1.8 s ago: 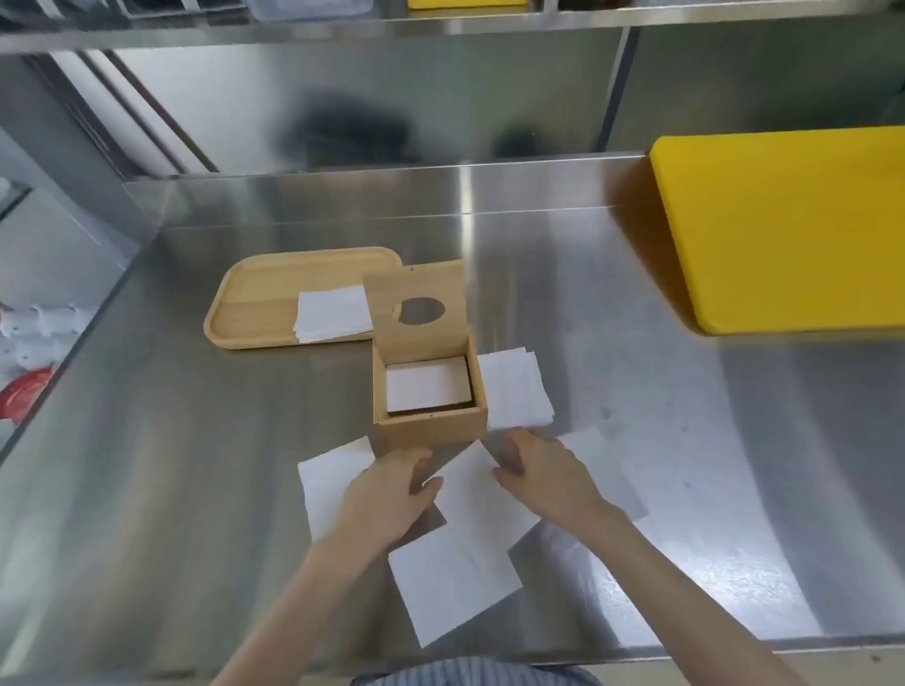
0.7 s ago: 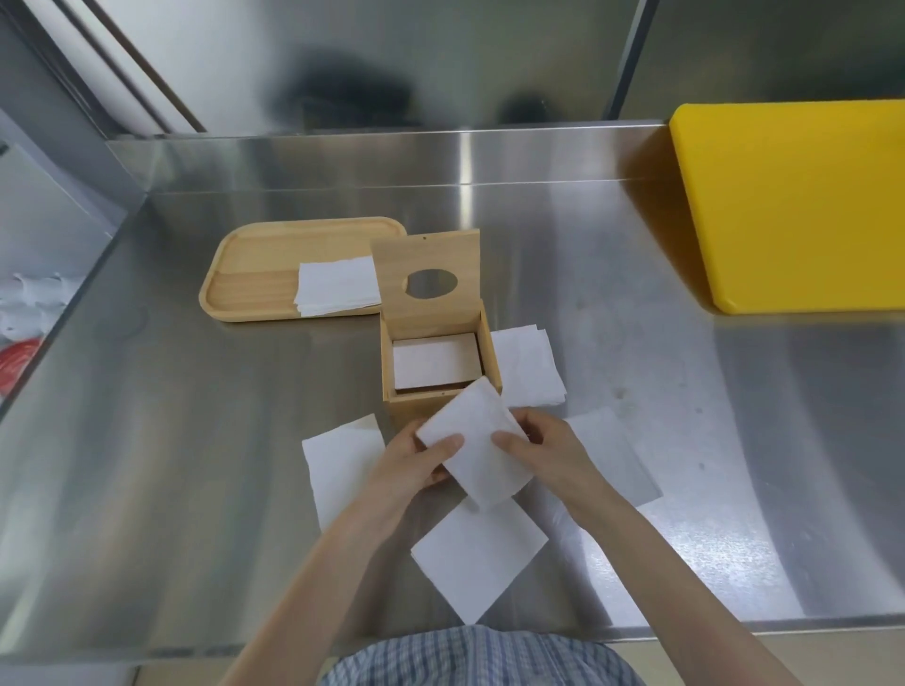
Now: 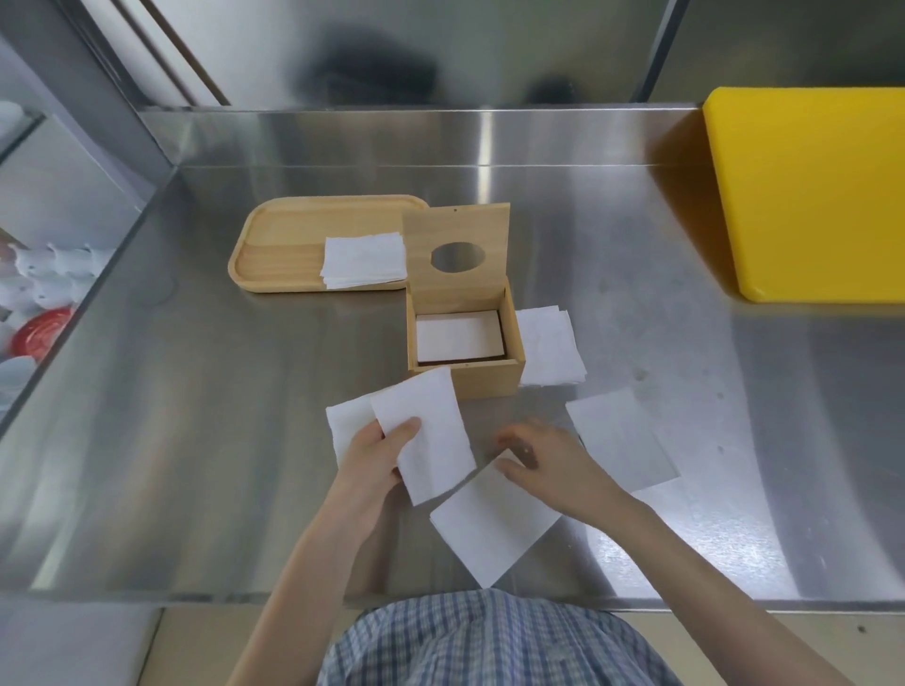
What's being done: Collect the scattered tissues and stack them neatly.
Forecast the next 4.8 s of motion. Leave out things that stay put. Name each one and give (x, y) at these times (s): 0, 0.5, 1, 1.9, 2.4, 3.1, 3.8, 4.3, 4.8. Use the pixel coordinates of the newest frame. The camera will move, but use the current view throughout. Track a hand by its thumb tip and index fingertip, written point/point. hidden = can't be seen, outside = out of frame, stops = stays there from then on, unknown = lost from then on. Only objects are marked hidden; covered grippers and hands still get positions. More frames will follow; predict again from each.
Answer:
white tissue: (426, 434) (416, 439) (408, 443) (414, 418) hidden hidden hidden hidden hidden
white tissue: (493, 519) (488, 521) (491, 516) (468, 433) (471, 444) (479, 451) (482, 454) (461, 481) hidden
thin white tissue: (622, 440) (622, 440) (622, 440) (622, 440) (622, 440) (619, 443) (605, 443) (505, 443) (494, 460)
left hand: (414, 417)/(424, 407) (397, 425)/(410, 413) (388, 427)/(401, 418) (436, 419)/(460, 412) (441, 412)/(462, 406) (462, 435)/(468, 426) (457, 436)/(459, 427) (456, 436)/(480, 427) (443, 418)/(476, 418)
right hand: (492, 450)/(486, 428) (485, 478)/(477, 449) (495, 477)/(493, 466) (485, 423)/(478, 410) (485, 429)/(488, 422) (615, 418)/(631, 398) (610, 433)/(622, 428) (504, 432)/(500, 425) (486, 446)/(484, 438)

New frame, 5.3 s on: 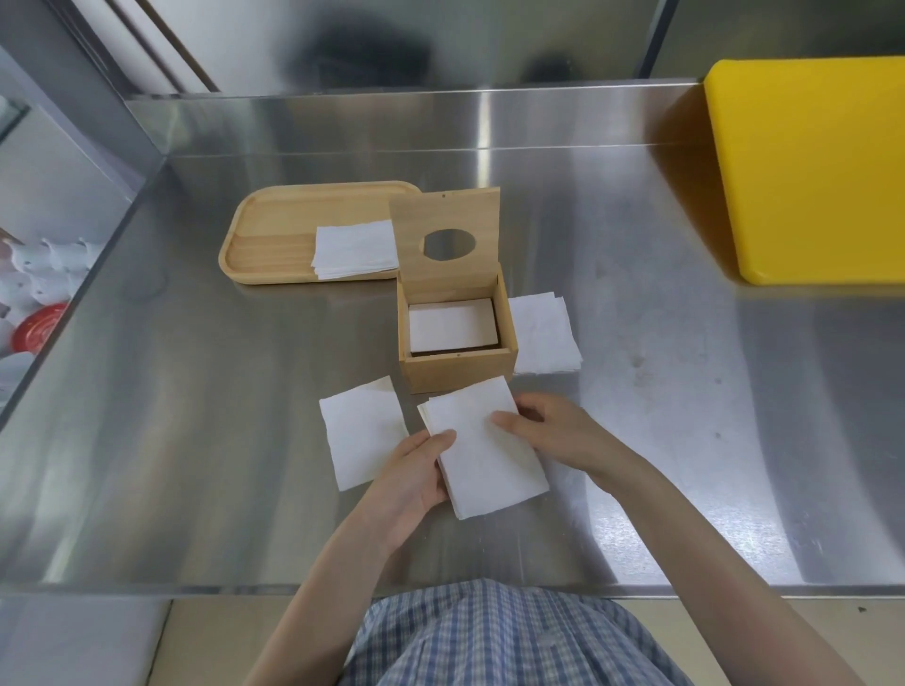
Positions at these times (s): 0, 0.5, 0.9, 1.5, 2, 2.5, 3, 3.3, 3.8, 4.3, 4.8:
thin white tissue: (485, 447) (491, 434) (488, 436) (488, 447) (447, 445) hidden hidden hidden hidden hidden hidden
small bunch of white tissues: (543, 334) (539, 331) (533, 329) (562, 372) (505, 429) (487, 434) (480, 440) (477, 443) (445, 450) (326, 484) (294, 484)
left hand: (459, 428)/(473, 420) (465, 418)/(478, 411) (463, 423)/(472, 417) (467, 430)/(481, 424) (452, 416)/(468, 407) (438, 411)/(466, 402) (428, 399)/(460, 392) (420, 393)/(462, 388) (422, 433)/(433, 417) (306, 462)/(330, 445) (281, 463)/(299, 451)
right hand: (495, 406)/(489, 415) (544, 343)/(576, 333) (550, 349)/(560, 346) (571, 395)/(566, 373) (500, 461)/(497, 430) (497, 452)/(496, 428) (498, 445)/(497, 435) (511, 436)/(514, 432) (498, 425)/(497, 424) (393, 428)/(409, 411) (383, 430)/(407, 398)

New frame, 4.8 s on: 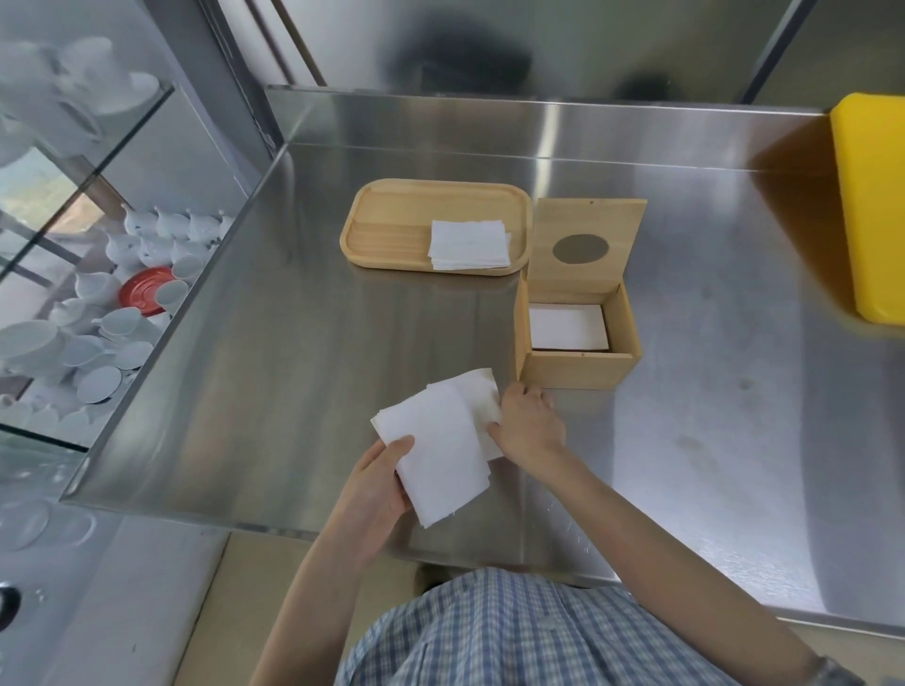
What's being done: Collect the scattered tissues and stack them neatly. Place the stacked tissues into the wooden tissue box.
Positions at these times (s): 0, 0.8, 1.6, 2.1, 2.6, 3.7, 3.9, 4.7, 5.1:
small bunch of white tissues: (434, 453) (470, 442) hidden hidden hidden hidden hidden hidden hidden
white tissue: (475, 407) (530, 382) (502, 439) (487, 420) (495, 376) (592, 337) (590, 320) (574, 327) (578, 329)
left hand: (415, 433)/(431, 424) (450, 423)/(469, 414) (453, 397)/(495, 399) (467, 410)/(482, 397) (473, 373)/(497, 354) (537, 323)/(533, 331) (539, 304)/(531, 312) (527, 316)/(536, 300) (560, 307)/(555, 294)
right hand: (493, 417)/(514, 391) (531, 382)/(523, 389) (520, 435)/(513, 430) (515, 418)/(518, 422) (513, 409)/(494, 411) (633, 327)/(638, 314) (625, 314)/(633, 299) (615, 318)/(607, 308) (595, 310)/(582, 297)

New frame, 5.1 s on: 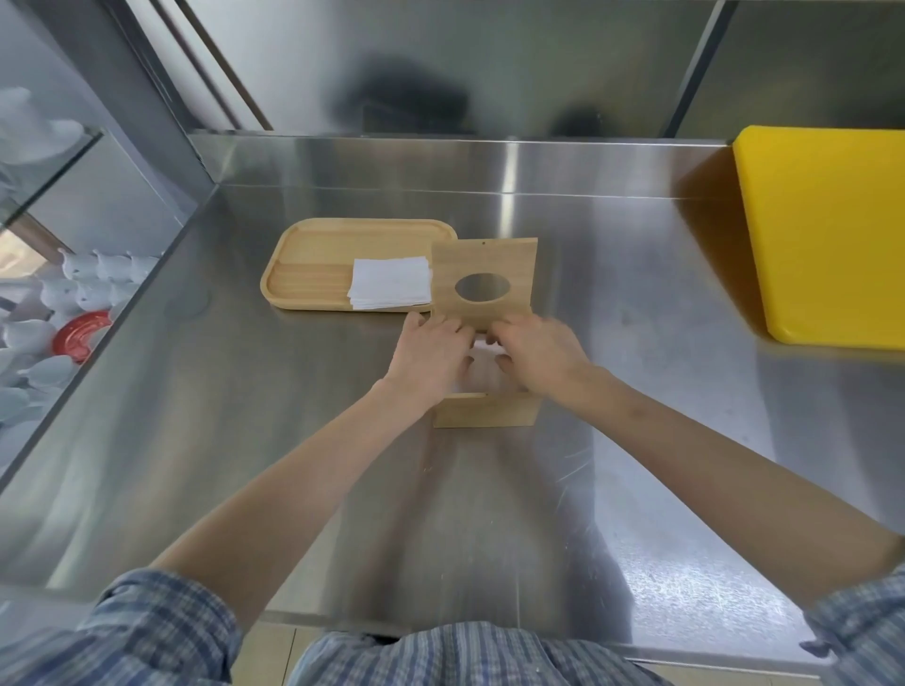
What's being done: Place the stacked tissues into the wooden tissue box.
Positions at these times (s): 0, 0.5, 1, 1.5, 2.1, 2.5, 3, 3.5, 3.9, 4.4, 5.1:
stack of white tissues: (390, 283) (390, 283) (390, 283) (390, 283) (382, 282) (393, 288) (387, 286) (349, 265) (340, 311) (406, 354) (490, 364)
left hand: (466, 346)/(465, 332) (465, 374)/(449, 360) (397, 313)/(404, 307) (333, 296)/(341, 290) (333, 274)/(328, 276) (356, 272)/(347, 282) (353, 275)/(348, 273) (310, 252)/(317, 253) (296, 296)/(324, 289) (367, 348)/(384, 322) (449, 356)/(438, 384)
right hand: (501, 348)/(491, 334) (504, 370)/(509, 375) (459, 341)/(445, 326) (381, 311)/(390, 291) (384, 278)/(409, 274) (403, 280)/(430, 279) (393, 286)/(421, 252) (350, 274)/(374, 257) (345, 320)/(363, 288) (435, 348)/(443, 341) (535, 351)/(541, 359)

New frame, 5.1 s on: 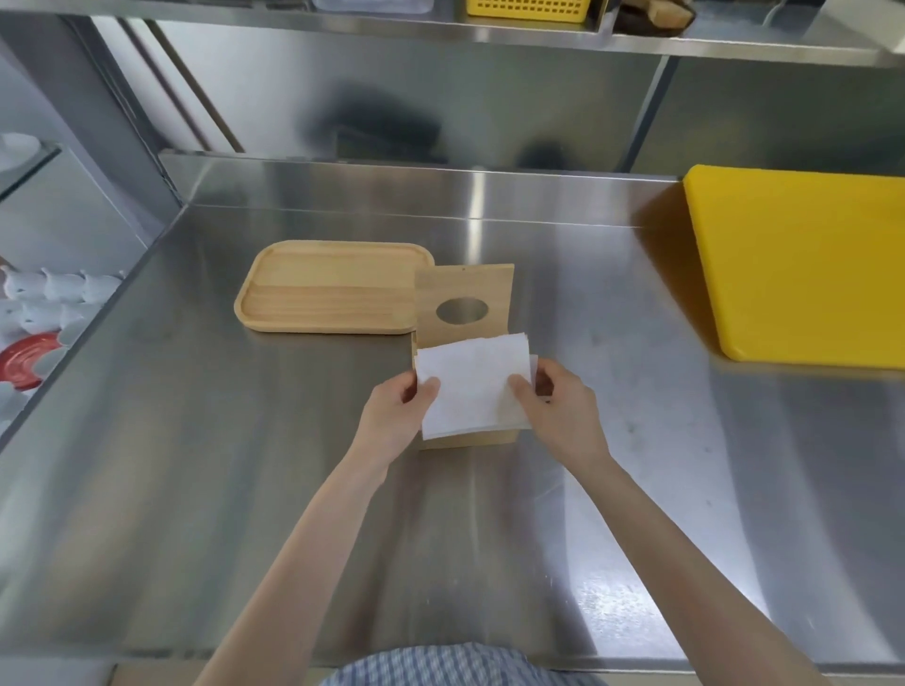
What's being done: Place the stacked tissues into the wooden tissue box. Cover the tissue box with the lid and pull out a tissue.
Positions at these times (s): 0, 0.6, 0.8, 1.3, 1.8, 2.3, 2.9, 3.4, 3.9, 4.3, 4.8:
wooden tissue box lid with oval hole: (462, 310) (462, 310) (462, 310) (462, 310) (462, 310) (462, 310) (460, 310) (463, 316) (469, 356) (469, 372) (468, 373)
left hand: (435, 377)/(425, 406) (427, 367)/(419, 360) (430, 364)/(425, 354) (436, 374)/(428, 351) (460, 384)/(439, 376) (457, 364)/(459, 342) (430, 294)/(423, 254) (432, 292)/(434, 276) (445, 378)/(451, 361) (444, 416)/(448, 405) (440, 418)/(447, 405)
right hand: (517, 372)/(522, 379) (510, 368)/(518, 374) (509, 369)/(509, 366) (503, 370)/(507, 358) (496, 381)/(487, 373) (498, 369)/(478, 351) (510, 289)/(508, 252) (518, 288)/(504, 277) (524, 372)/(517, 362) (521, 408)/(506, 399) (521, 416)/(503, 405)

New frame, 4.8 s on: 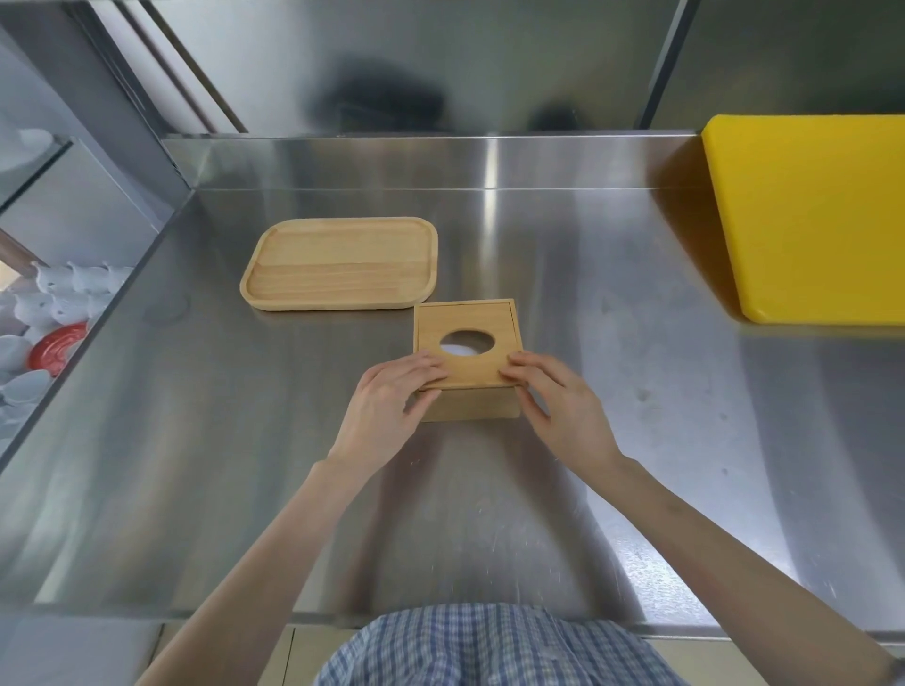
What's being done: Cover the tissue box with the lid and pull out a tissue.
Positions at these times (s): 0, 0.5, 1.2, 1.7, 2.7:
left hand: (437, 387)/(446, 375) (435, 380)/(438, 357) (431, 350)/(416, 337) stops
right hand: (520, 384)/(503, 373) (512, 384)/(502, 377) (468, 347)/(462, 341) (464, 337)/(459, 334) (472, 311)/(470, 313)

